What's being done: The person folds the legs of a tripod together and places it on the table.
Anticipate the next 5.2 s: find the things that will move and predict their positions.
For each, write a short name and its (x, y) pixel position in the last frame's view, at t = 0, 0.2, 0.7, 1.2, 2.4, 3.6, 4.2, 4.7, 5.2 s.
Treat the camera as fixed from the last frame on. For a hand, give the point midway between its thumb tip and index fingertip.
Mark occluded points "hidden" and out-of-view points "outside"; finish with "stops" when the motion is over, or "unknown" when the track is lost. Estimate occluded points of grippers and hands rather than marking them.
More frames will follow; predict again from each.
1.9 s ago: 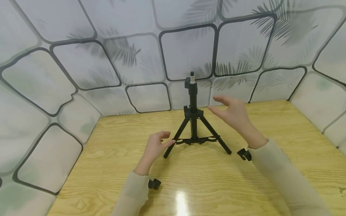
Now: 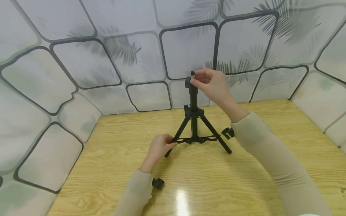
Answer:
left hand: (176, 143) (177, 142) (180, 138) (183, 134) (188, 130) (193, 128) stops
right hand: (191, 79) (191, 79) (191, 80) (192, 80) (192, 80) (195, 82) (203, 100) (203, 118) (205, 126)

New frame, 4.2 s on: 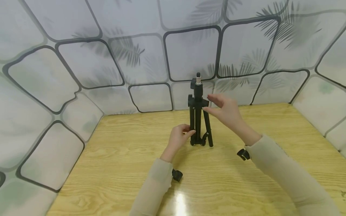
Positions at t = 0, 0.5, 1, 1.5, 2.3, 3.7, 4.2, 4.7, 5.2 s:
left hand: (194, 129) (194, 129) (194, 129) (194, 129) (194, 129) (189, 126) (189, 127) (189, 127) (186, 124)
right hand: (205, 102) (205, 119) (207, 128) (206, 129) (202, 128) (198, 98) (200, 91) stops

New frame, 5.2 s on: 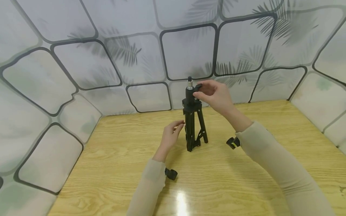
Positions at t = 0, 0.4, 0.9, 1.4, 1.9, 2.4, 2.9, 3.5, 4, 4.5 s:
left hand: (184, 123) (188, 127) (189, 130) (188, 127) (188, 125) (188, 125) (188, 125) (188, 125) (188, 124) (188, 86)
right hand: (195, 89) (195, 91) (195, 93) (201, 110) (201, 125) (199, 124) (197, 123) (197, 140) (195, 141) (196, 143)

